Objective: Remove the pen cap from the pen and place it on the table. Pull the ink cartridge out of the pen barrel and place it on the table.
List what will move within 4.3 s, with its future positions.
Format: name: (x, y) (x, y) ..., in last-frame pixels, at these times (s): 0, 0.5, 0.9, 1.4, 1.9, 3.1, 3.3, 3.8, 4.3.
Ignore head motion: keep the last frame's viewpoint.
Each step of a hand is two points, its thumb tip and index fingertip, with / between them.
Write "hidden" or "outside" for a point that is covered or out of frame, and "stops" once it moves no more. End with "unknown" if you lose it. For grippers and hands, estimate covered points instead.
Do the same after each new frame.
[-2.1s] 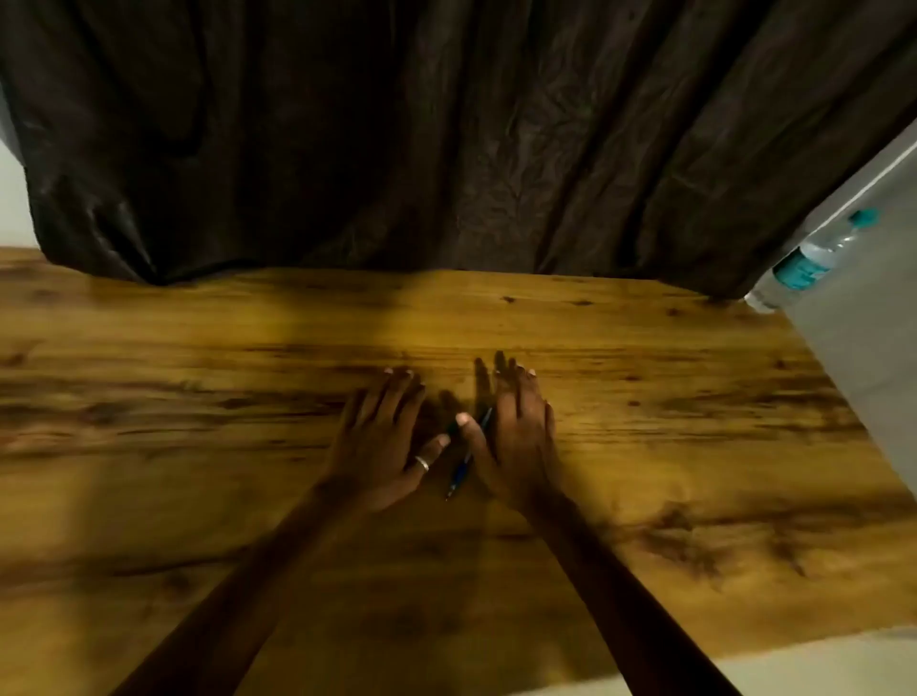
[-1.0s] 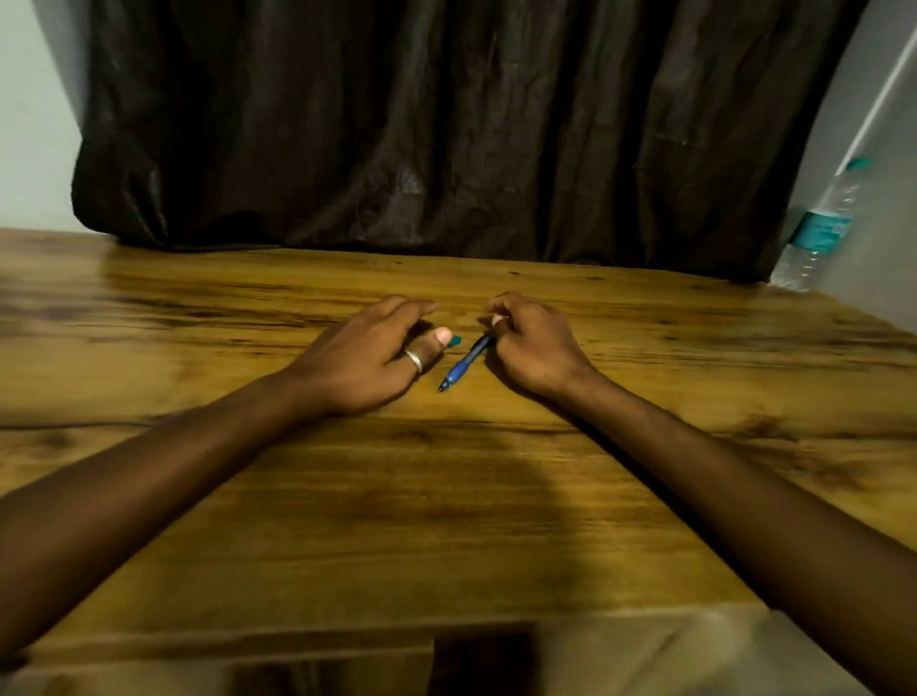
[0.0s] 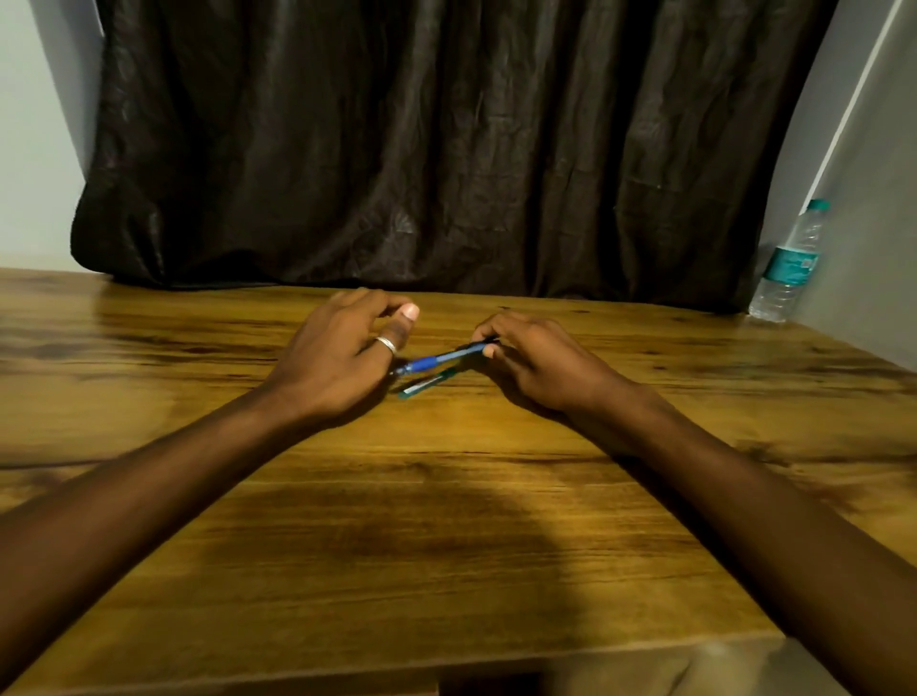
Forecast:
blue mechanical pencil: (446, 357) (431, 331) (427, 331) (423, 338) (420, 339) (417, 328) stops
small translucent pencil cap: (494, 343) (485, 324) (485, 329) (480, 334) (491, 334) (485, 372) stops
tiny white eraser plug: hidden hidden hidden hidden (471, 335) (468, 319) (474, 323) (478, 328) (503, 364)
left hand: (412, 309)/(412, 299) (414, 341)/(422, 320) (402, 337)/(409, 324) (410, 346)/(415, 326) (408, 343)/(413, 329) (402, 335)/(407, 322) (407, 336)/(412, 323) (406, 336)/(413, 324) (399, 332)/(404, 320)
right hand: (486, 346)/(475, 342) (476, 337)/(464, 325) (490, 329)/(482, 327) (483, 335)/(475, 331) (497, 335)/(488, 332) (497, 327)/(486, 309) (490, 325)/(478, 317) (487, 326)/(478, 327) (508, 366)/(505, 366)

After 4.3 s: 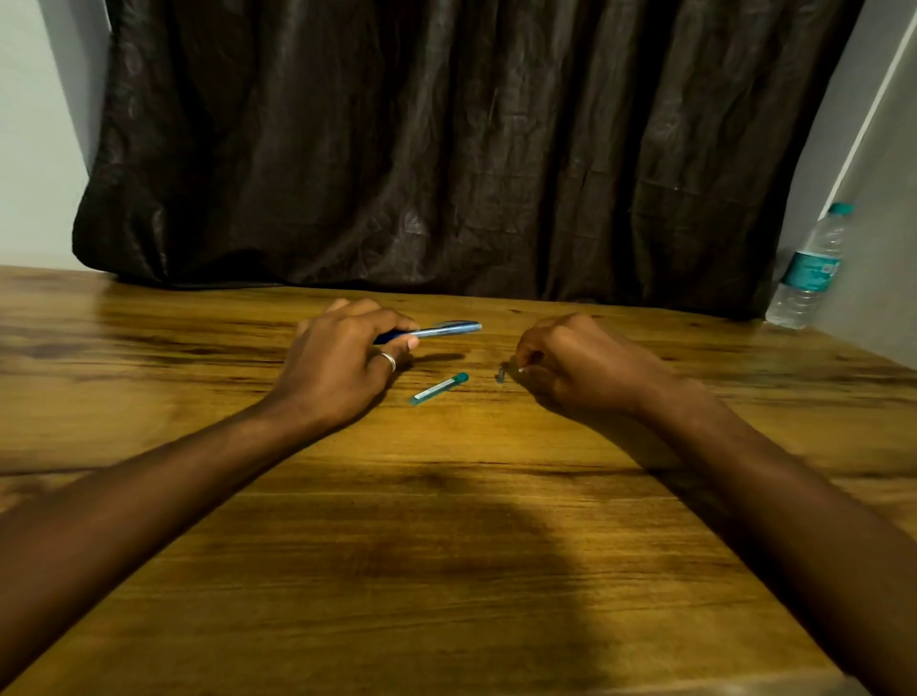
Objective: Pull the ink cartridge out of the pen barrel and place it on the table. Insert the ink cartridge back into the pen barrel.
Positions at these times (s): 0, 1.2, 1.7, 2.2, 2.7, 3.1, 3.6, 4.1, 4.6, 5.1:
blue mechanical pencil: (427, 332) (427, 334) (421, 328) (392, 326) (380, 318) (374, 317) (371, 321) (363, 308) (339, 296) (337, 296)
green lead refill tube: (438, 387) (438, 387) (438, 387) (438, 387) (436, 390) (423, 359) (423, 338) (421, 322) (395, 314) (390, 314)
small green tube cap: (461, 377) (461, 377) (461, 377) (461, 377) (456, 380) (450, 360) (441, 332) (447, 314) (471, 307) (458, 338)
left hand: (410, 335)/(416, 322) (414, 338)/(420, 322) (417, 332)/(420, 309) (408, 330)/(414, 313) (393, 322)/(396, 311) (410, 328)/(401, 313) (419, 341)/(410, 314) (412, 329)/(401, 299) (387, 317)/(377, 289) (381, 314)/(369, 289)
right hand: (524, 372)/(520, 372) (521, 379)/(508, 365) (471, 313)/(461, 306) (421, 318)/(414, 302) (460, 379)/(444, 379) (448, 354)/(442, 357) (441, 337)/(429, 330) (455, 320)/(448, 301) (478, 304)/(476, 286) (446, 373)/(417, 337)

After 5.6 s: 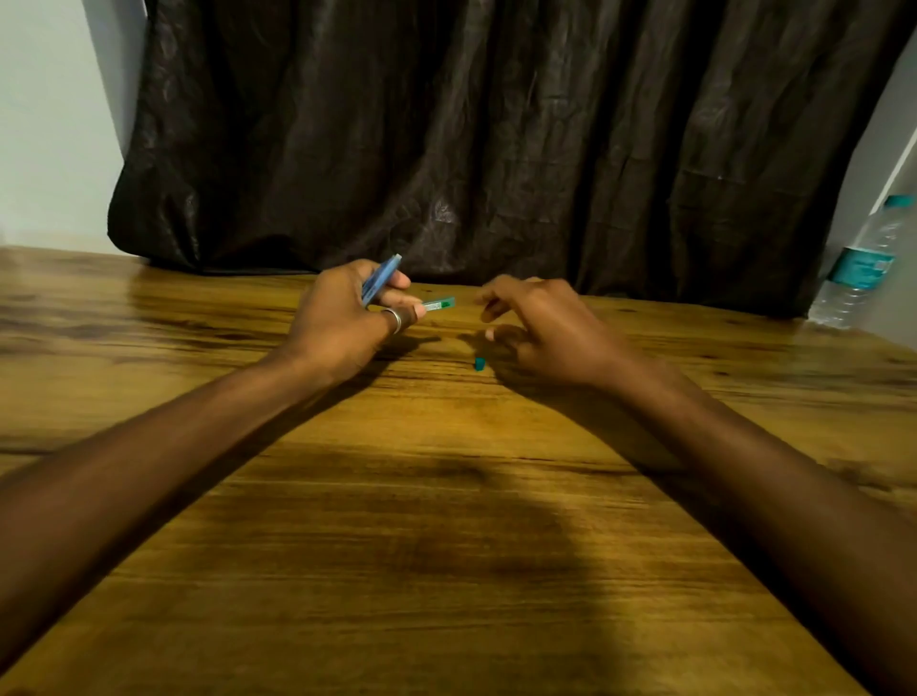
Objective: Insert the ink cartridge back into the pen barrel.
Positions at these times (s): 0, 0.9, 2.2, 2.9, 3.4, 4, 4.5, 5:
blue mechanical pencil: (375, 286) (381, 283) (372, 276) (378, 281) (377, 282) (392, 303) (389, 303) (402, 335)
green lead refill tube: (430, 307) (434, 307) (424, 297) (426, 301) (425, 304) (447, 329) (442, 331) (437, 371)
thin pencil lead: hidden hidden hidden hidden hidden (471, 319) (491, 307) (503, 304)
left hand: (422, 308)/(411, 281) (440, 307)/(425, 282) (432, 296)/(414, 266) (433, 296)/(425, 285) (434, 302)/(423, 286) (436, 333)/(433, 316) (435, 335)/(430, 314) (430, 357)/(437, 345)
right hand: (491, 331)/(474, 299) (473, 320)/(466, 303) (464, 326)/(459, 309) (467, 329)/(455, 312) (466, 332)/(459, 315) (481, 317)/(481, 303) (514, 297)/(516, 282) (532, 292)/(535, 276)

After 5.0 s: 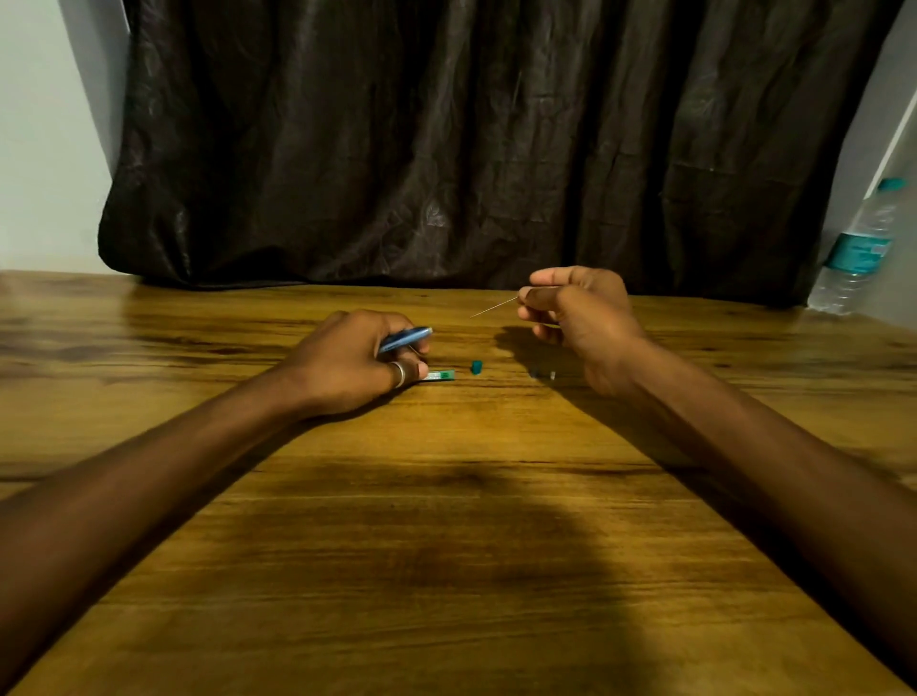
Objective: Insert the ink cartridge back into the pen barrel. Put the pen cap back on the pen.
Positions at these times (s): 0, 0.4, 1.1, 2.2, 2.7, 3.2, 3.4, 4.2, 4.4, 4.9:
blue mechanical pencil: (397, 342) (403, 352) (418, 317) (421, 334) (425, 337) (424, 338) (424, 337) (394, 330) (392, 341) (396, 355)
small green tube cap: (476, 367) (476, 367) (476, 367) (476, 367) (476, 367) (476, 367) (476, 367) (476, 367) (476, 368) (474, 343)
thin pencil lead: (497, 306) (496, 308) (486, 299) (471, 302) (463, 311) (453, 321) hidden hidden hidden hidden
left hand: (426, 363)/(432, 350) (433, 365)/(438, 354) (417, 305)/(442, 308) (427, 325)/(456, 318) (431, 327)/(460, 319) (433, 328)/(463, 318) (431, 327)/(461, 318) (430, 339)/(436, 330) (427, 352)/(423, 355) (425, 362)/(421, 367)
right hand: (527, 292)/(528, 276) (523, 295)/(524, 278) (519, 289)/(521, 271) (498, 288)/(501, 267) (481, 304)/(486, 287) (467, 314)/(468, 298) (471, 310)/(472, 295) (477, 357)/(459, 349) (480, 368)/(460, 365) (485, 347)/(473, 345)

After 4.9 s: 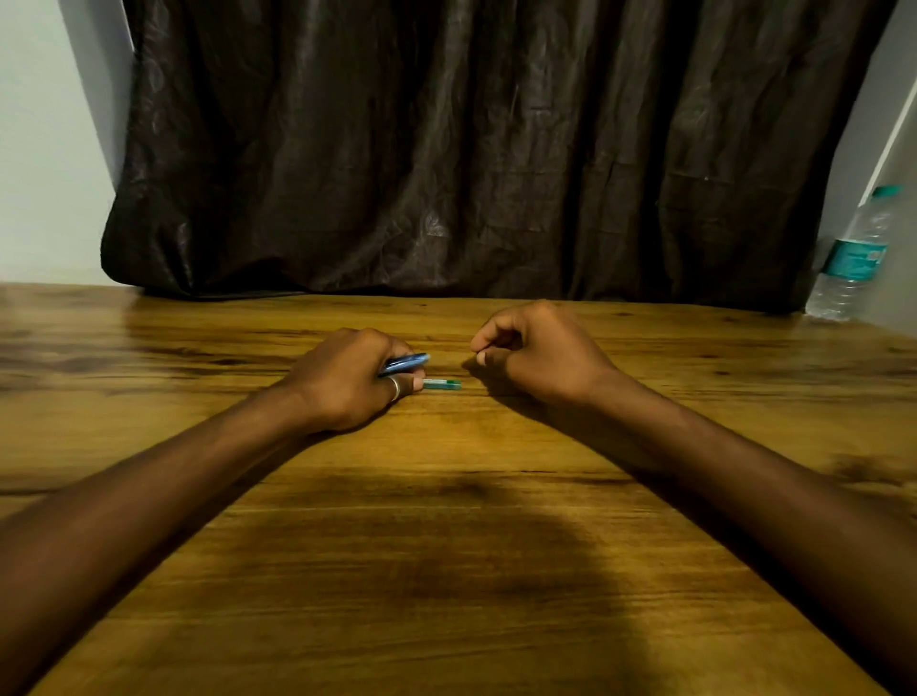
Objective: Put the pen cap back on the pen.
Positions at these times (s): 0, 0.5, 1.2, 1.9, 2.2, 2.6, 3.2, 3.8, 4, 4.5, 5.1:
blue mechanical pencil: (397, 364) (403, 323) (406, 324) (410, 326) (412, 323) (412, 329) (419, 355) (417, 336) (419, 338) (434, 322) (445, 334)
green lead refill tube: (433, 385) (443, 331) (443, 331) (447, 330) (449, 326) (447, 331) (454, 370) (451, 381) stops
tiny white eraser plug: (553, 383) (553, 383) (553, 383) (553, 383) (553, 383) (553, 383) (553, 383) (553, 383) (552, 383) (525, 326) (468, 316)
small green tube cap: (474, 352) (472, 324) (468, 327) (470, 328) (471, 324) (468, 329) (472, 368) (474, 380) stops
left hand: (425, 371)/(422, 376) (428, 330)/(429, 316) (425, 330)/(429, 309) (428, 329)/(431, 318) (430, 328)/(434, 318) (431, 332)/(436, 317) (449, 364)/(443, 366) (453, 348)/(443, 332) (455, 349)/(444, 329) (433, 314)/(454, 311) (449, 323)/(463, 317)
right hand: (485, 356)/(473, 354) (482, 328)/(479, 313) (485, 333)/(482, 317) (483, 331)/(482, 318) (485, 330)/(486, 312) (481, 335)/(482, 315) (524, 301)/(523, 301) (562, 379)/(553, 372) (555, 387)/(546, 377) (526, 327)/(521, 322) (475, 320)/(468, 313)

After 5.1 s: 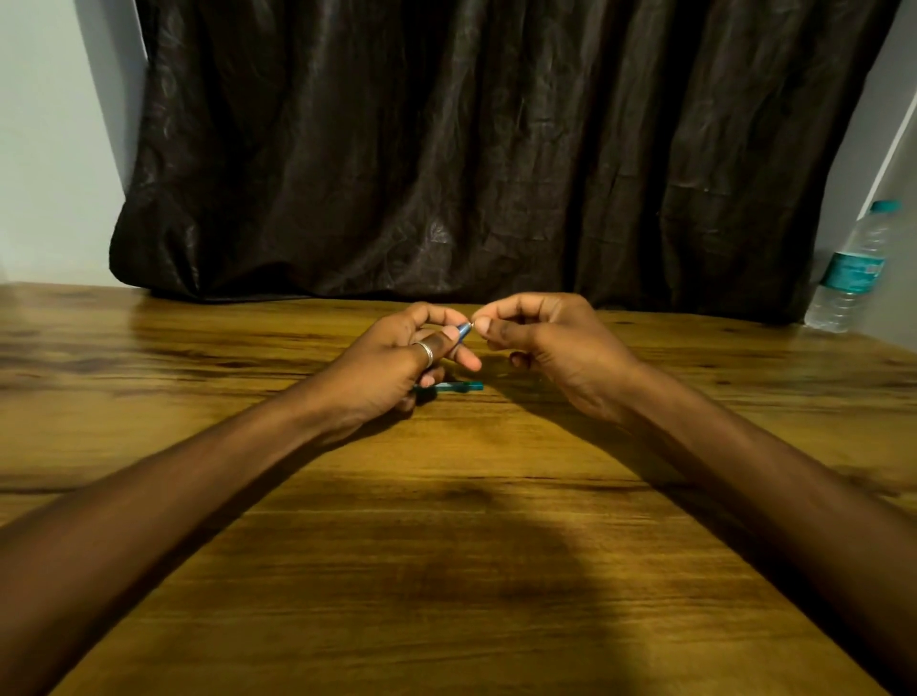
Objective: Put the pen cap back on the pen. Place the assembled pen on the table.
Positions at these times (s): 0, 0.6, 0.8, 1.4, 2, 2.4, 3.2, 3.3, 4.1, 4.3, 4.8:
blue mechanical pencil: (450, 340) (453, 345) (454, 347) (456, 347) (452, 349) (460, 349) (464, 353) (464, 354) (461, 351) (468, 348) (485, 339)
small translucent pencil cap: (536, 387) (536, 387) (536, 387) (536, 387) (532, 383) (488, 334) (481, 342) (479, 343) (470, 344) (476, 325) (495, 273)
left hand: (454, 330)/(468, 324) (457, 333)/(465, 317) (457, 337)/(467, 318) (455, 338)/(466, 329) (449, 342)/(463, 336) (457, 343)/(472, 339) (457, 349)/(475, 344) (458, 350)/(474, 343) (457, 343)/(461, 327) (460, 339)/(463, 327) (486, 355)/(500, 361)
right hand: (479, 327)/(473, 320) (480, 332)/(473, 329) (481, 336)/(473, 334) (524, 327)/(517, 323) (533, 374)/(525, 372) (501, 343)/(490, 326) (491, 348)/(482, 328) (491, 348)/(481, 330) (475, 342)/(470, 327) (473, 334)/(460, 336) (503, 257)/(486, 266)

